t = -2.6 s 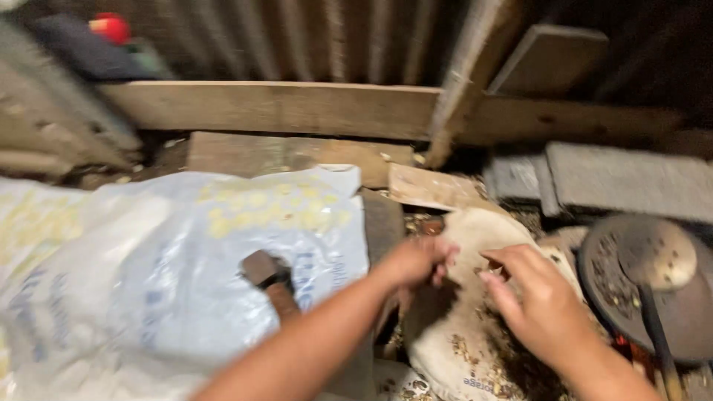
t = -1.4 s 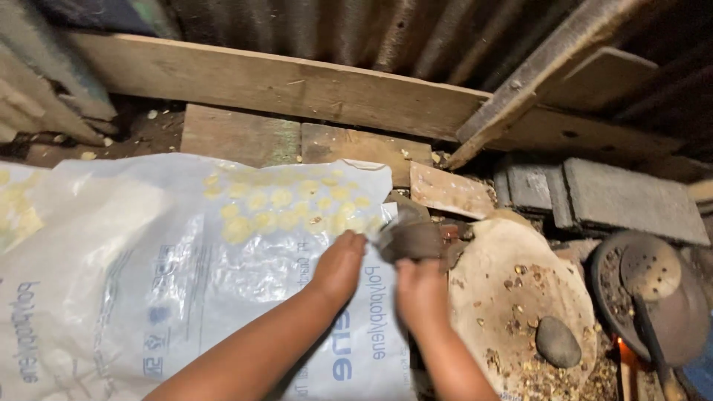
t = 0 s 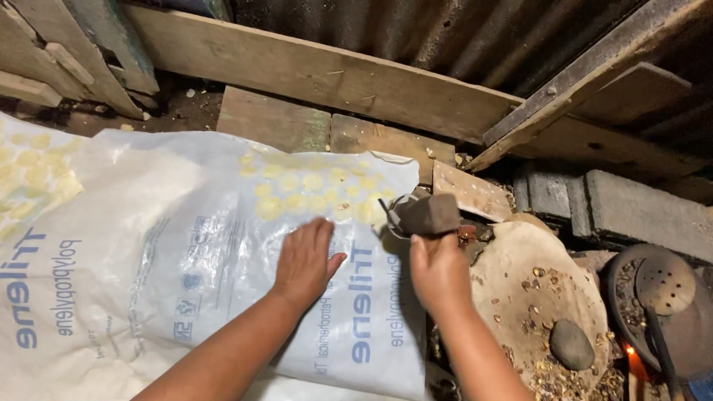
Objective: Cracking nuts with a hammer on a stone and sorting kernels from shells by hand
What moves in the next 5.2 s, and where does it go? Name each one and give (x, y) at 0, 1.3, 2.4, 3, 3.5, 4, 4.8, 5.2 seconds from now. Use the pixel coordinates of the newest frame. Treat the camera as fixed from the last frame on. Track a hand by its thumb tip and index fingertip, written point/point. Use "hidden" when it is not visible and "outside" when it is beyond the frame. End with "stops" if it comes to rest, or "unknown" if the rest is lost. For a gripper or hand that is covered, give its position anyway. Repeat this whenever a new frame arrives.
wooden-handled hammer: (432, 226) (432, 256) stops
perforated metal ladle: (652, 320) (652, 320) outside outside outside outside stops
left hand: (344, 254)/(328, 218) (335, 254)/(311, 204) (552, 386)/(555, 350) (536, 355)/(531, 316) stops
right hand: (408, 241)/(425, 249) (555, 347)/(564, 346) outside outside outside outside outside outside

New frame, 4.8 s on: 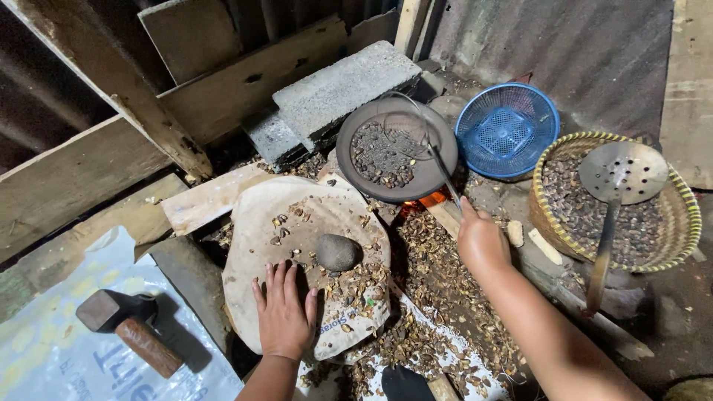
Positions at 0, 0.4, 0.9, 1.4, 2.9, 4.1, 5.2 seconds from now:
round grey stone: (338, 253) (338, 253) (338, 253) (338, 253) (316, 274) (295, 270) (280, 273)
wire spider strainer: (437, 159) (425, 171) (416, 177) (364, 195) (391, 179) stops
left hand: (314, 290)/(290, 266) (314, 290)/(291, 266) (306, 286)/(286, 264) (261, 208)/(281, 205) (288, 290)/(285, 287) (278, 303)/(270, 292) (262, 309)/(263, 294)
right hand: (468, 223)/(465, 201) (464, 237)/(455, 214) (458, 241)/(453, 222) (458, 267)/(444, 240) (309, 280)/(307, 258) (290, 290)/(280, 269) (277, 284)/(269, 260)

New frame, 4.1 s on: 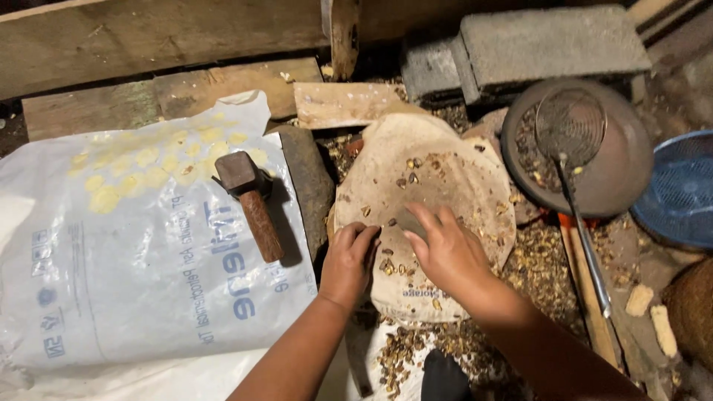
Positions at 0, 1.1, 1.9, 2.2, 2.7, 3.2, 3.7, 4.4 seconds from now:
round grey stone: (416, 224) (394, 217) (380, 217) (403, 237) (423, 204) (456, 208) stops
small bunch of pale nut kernels: hidden hidden hidden hidden hidden hidden (344, 232) (367, 253)
left hand: (380, 244)/(377, 230) (362, 242)/(370, 228) (381, 253)/(355, 215) (396, 279)/(355, 214) (393, 277)/(353, 215) (369, 246)/(377, 237) (360, 238)/(358, 233) (364, 237)/(376, 241)
right hand: (406, 242)/(403, 215) (392, 228)/(391, 199) (381, 227)/(376, 201) (403, 250)/(395, 222) (425, 217)/(402, 203) (412, 261)/(416, 255) (412, 260)/(411, 251) (428, 246)/(418, 242)

